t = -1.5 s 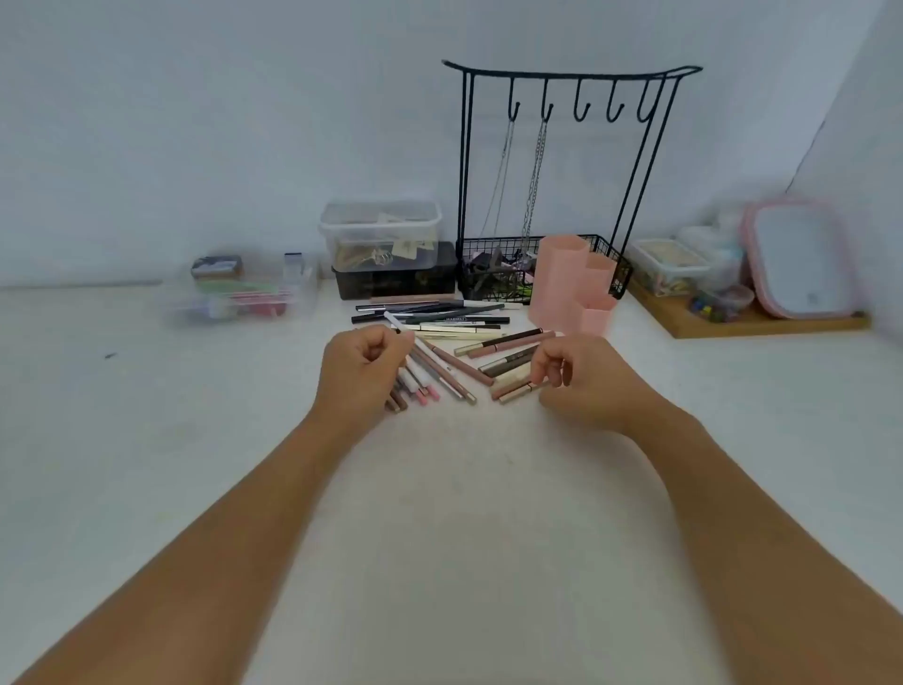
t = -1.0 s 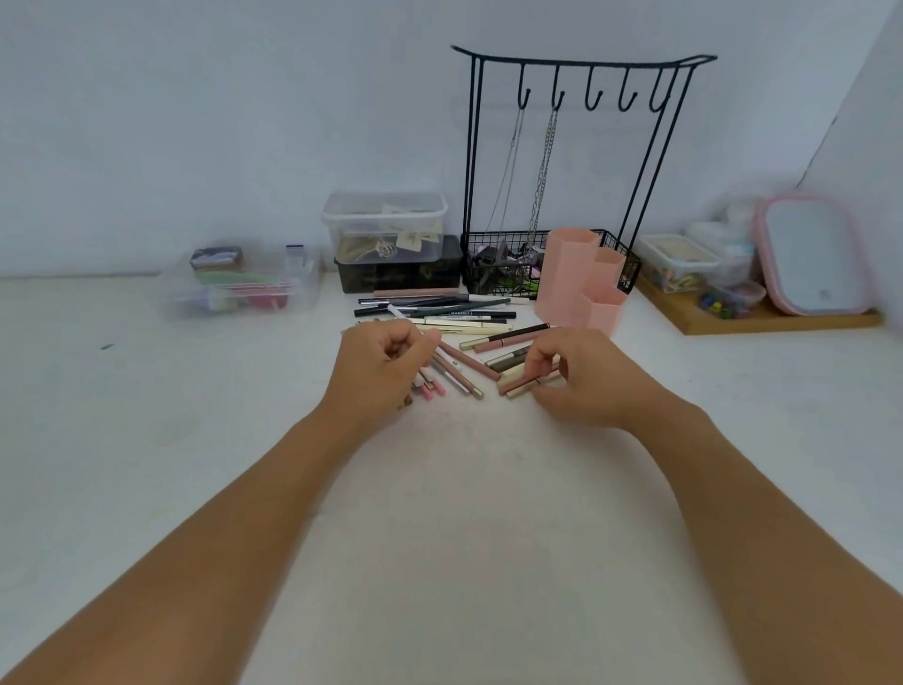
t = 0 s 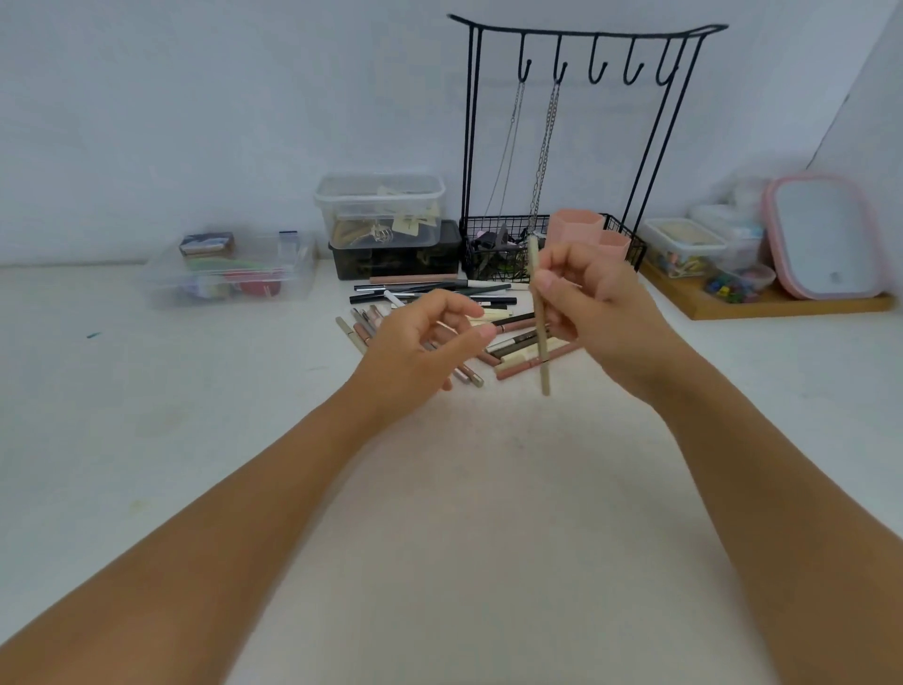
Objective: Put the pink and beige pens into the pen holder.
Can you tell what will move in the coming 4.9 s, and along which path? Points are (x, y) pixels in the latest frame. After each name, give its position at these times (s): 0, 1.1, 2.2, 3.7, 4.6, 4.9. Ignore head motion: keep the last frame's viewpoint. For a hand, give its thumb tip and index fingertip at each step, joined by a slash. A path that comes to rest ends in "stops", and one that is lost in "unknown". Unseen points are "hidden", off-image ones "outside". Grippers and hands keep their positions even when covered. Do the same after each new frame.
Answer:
bunch of pink and beige pens: hidden hidden hidden (436, 277) (486, 296) (494, 302)
golden beige pen: (539, 316) (438, 277) (494, 281) (431, 270) (485, 284) (494, 287)
dusty pink pen: (536, 362) (532, 363) (518, 303) (442, 272) hidden hidden
white pen with beige cap: (525, 357) (525, 357) hidden (538, 366) (498, 284) (501, 290)
left hand: (487, 326)/(484, 319) (428, 280)/(445, 326) (486, 310)/(521, 324) (434, 295)/(464, 311) (496, 339)/(510, 331) (492, 316)/(515, 342)
right hand: (538, 280)/(530, 284) (550, 365)/(541, 360) (520, 291)/(507, 298) (549, 360)/(539, 355) (495, 301)/(494, 296) (495, 301)/(502, 300)

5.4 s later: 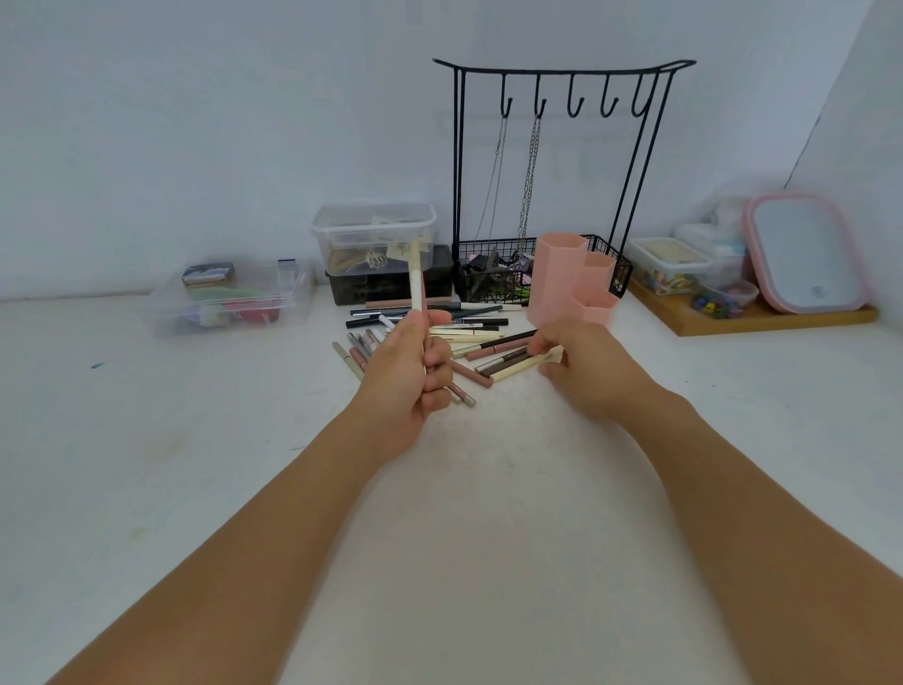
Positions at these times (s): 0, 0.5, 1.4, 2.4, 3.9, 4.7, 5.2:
bunch of pink and beige pens: (420, 311) (422, 303) (433, 308) (431, 314) (434, 314) (447, 316) (408, 310)
white pen with beige cap: (418, 297) (422, 289) (430, 296) (423, 300) (425, 304) (436, 304) (394, 301)
cream pen: (526, 364) (495, 338) (487, 321) (465, 325) (448, 314) (456, 312) (425, 307)
gray-brown pen: (508, 364) (508, 364) hidden hidden (498, 314) (465, 326) (413, 314)
left hand: (420, 310)/(451, 321) (428, 308)/(446, 334) (464, 311)/(459, 336) (453, 317)/(473, 337) (473, 327)/(477, 362) (472, 315)/(472, 370) (453, 327)/(452, 358)
right hand: (543, 363)/(530, 351) (536, 343)/(531, 344) (499, 322)/(474, 323) (461, 336)/(465, 332) (500, 316)/(488, 298) (473, 342)/(458, 329) (527, 357)/(515, 344)

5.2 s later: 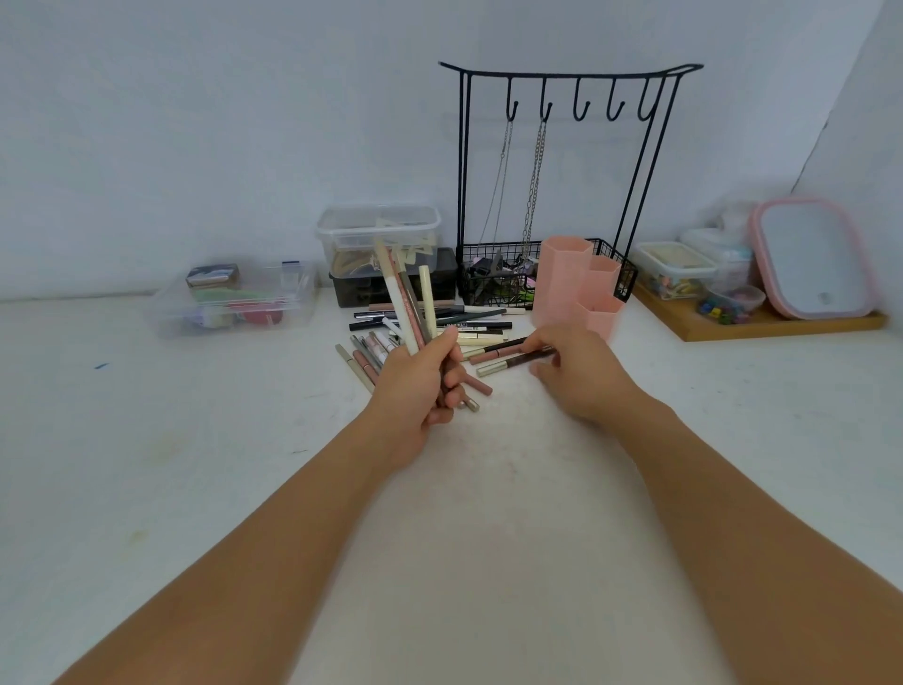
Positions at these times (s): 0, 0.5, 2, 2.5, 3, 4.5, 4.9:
bunch of pink and beige pens: (412, 314) (411, 312) (410, 304) (417, 307) (435, 314) (411, 314) (416, 309)
gray-brown pen: (418, 318) (418, 312) (413, 304) (419, 306) (441, 314) hidden hidden
brown pen with silver cap: (514, 362) (517, 312) (423, 302) (429, 304) (449, 314) (427, 310) (430, 308)
dusty pink pen: (502, 353) (502, 353) (502, 353) (511, 364) (517, 307) (401, 310) (413, 309)
black pen with gold cap: (499, 346) (499, 346) (499, 346) (499, 346) hidden (504, 362) (500, 296)
left hand: (457, 331)/(456, 362) (458, 318)/(446, 362) (457, 305)/(434, 352) (462, 315)/(450, 359) (487, 323)/(462, 365) (455, 322)/(446, 357) (465, 321)/(466, 348)
right hand: (531, 362)/(519, 348) (525, 319)/(519, 317) (533, 340)/(525, 315) (522, 357)/(516, 358) (516, 306)/(510, 305) (536, 355)/(529, 355) (504, 315)/(500, 315)

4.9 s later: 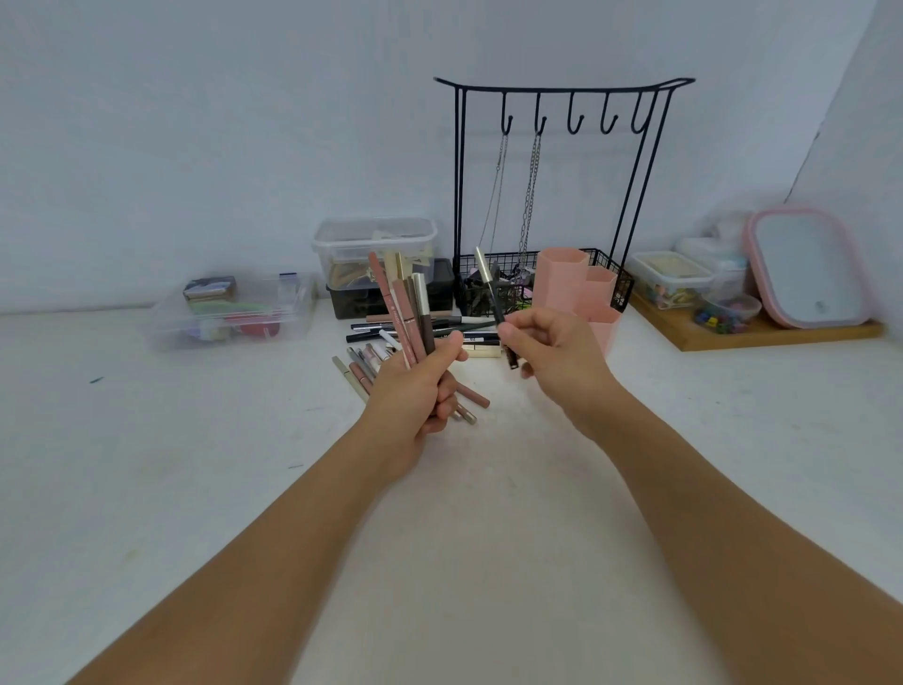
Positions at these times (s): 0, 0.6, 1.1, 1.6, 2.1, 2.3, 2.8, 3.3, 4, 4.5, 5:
bunch of pink and beige pens: (412, 322) (429, 329) (412, 332) (364, 313) (374, 317) (387, 318) (402, 318) (352, 308) (358, 315) (383, 321) (396, 320)
brown pen with silver cap: (426, 321) (450, 322) hidden hidden hidden hidden hidden hidden hidden hidden hidden
black pen with gold cap: (497, 308) (470, 320) (432, 320) (376, 308) (385, 309) (401, 315) (410, 315) hidden hidden hidden hidden
dusty pink pen: (464, 390) hidden hidden (449, 380) (457, 324) (471, 296) (419, 305) (364, 291) (372, 301) hidden hidden
slim white pen: hidden hidden hidden hidden hidden hidden hidden (436, 382) (448, 361) (428, 293) (410, 312)
left hand: (462, 334)/(463, 361) (480, 334)/(487, 362) (469, 327)/(469, 379) (415, 319)/(403, 358) (430, 317)/(403, 355) (452, 319)/(429, 371) (467, 329)/(457, 356) (397, 312)/(395, 337) (403, 317)/(391, 350) (434, 315)/(430, 366) (448, 328)/(443, 363)
right hand: (500, 327)/(497, 327) (472, 342)/(464, 344) (455, 363)/(443, 374) (468, 397)/(469, 390) (487, 357)/(482, 367) (474, 346)/(463, 353) (447, 369)/(441, 368) (447, 378)/(444, 370) (489, 383)/(489, 376) (449, 358)/(444, 346) (433, 376)/(437, 367)

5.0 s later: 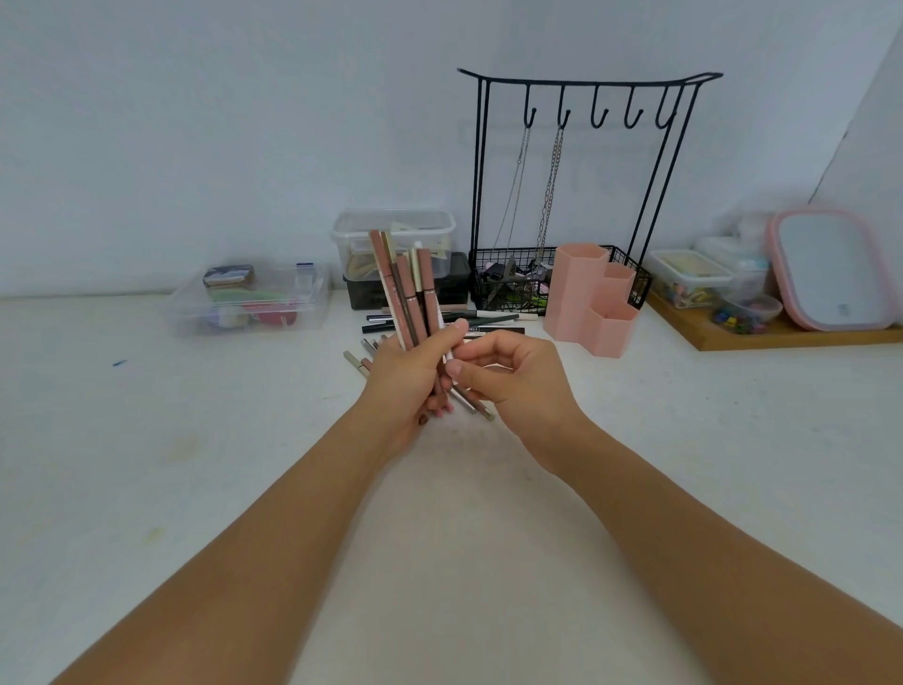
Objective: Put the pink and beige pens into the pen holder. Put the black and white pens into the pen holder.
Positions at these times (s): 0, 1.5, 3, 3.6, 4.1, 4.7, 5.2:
bunch of pink and beige pens: (415, 311) (423, 309) (618, 310) (703, 265) (653, 258) (620, 261) (620, 261)
slim white pen: (429, 304) (425, 286) hidden hidden hidden hidden hidden
pink pen with silver tip: (464, 394) (452, 295) hidden hidden hidden hidden hidden
pink hexagonal pen holder: (590, 299) (590, 299) (590, 299) (590, 299) (590, 299) (598, 322) (596, 294)
left hand: (466, 321)/(460, 355) (479, 311)/(464, 361) (500, 360)/(502, 342) (496, 359)/(503, 347) (492, 360)/(502, 348) (483, 354)/(490, 342) (435, 329)/(437, 320)
right hand: (451, 368)/(455, 359) (464, 354)/(455, 362) (592, 294)/(591, 306) (674, 233)/(674, 240) (630, 239)/(630, 247) (557, 351)/(657, 278) (596, 296)/(681, 279)

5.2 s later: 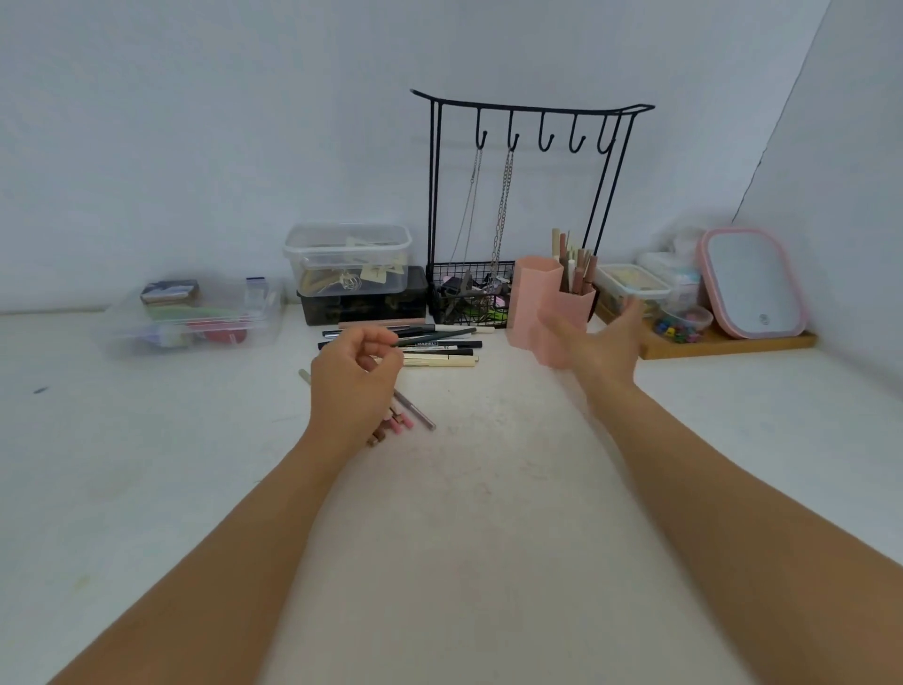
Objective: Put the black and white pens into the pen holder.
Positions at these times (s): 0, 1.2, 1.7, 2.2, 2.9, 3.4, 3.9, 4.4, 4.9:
bunch of black pens: (411, 340) (391, 354) (431, 363) stops
thick pale yellow pen: (430, 363) (430, 363) (430, 363) (442, 391) (357, 305) (303, 321) (306, 320) (331, 307) (281, 313)
white capped pen: hidden (390, 397) (390, 397) (390, 397) (390, 397) (372, 379) (379, 353) (346, 308) (292, 305)
left hand: (392, 347)/(394, 338) (362, 358)/(358, 351) (376, 357)/(371, 353) (375, 349)/(378, 354) (371, 321)/(394, 339) (321, 330)/(331, 356) (333, 325)/(341, 351) (358, 318)/(363, 346) (308, 315)/(322, 338)
right hand: (547, 311)/(624, 294) (396, 338)/(423, 354) (461, 360)/(477, 351) (460, 401)/(471, 398) (384, 364)/(385, 371) (387, 402)/(401, 405) (405, 378)/(416, 390) (363, 373)/(364, 379) (368, 407)/(389, 417)

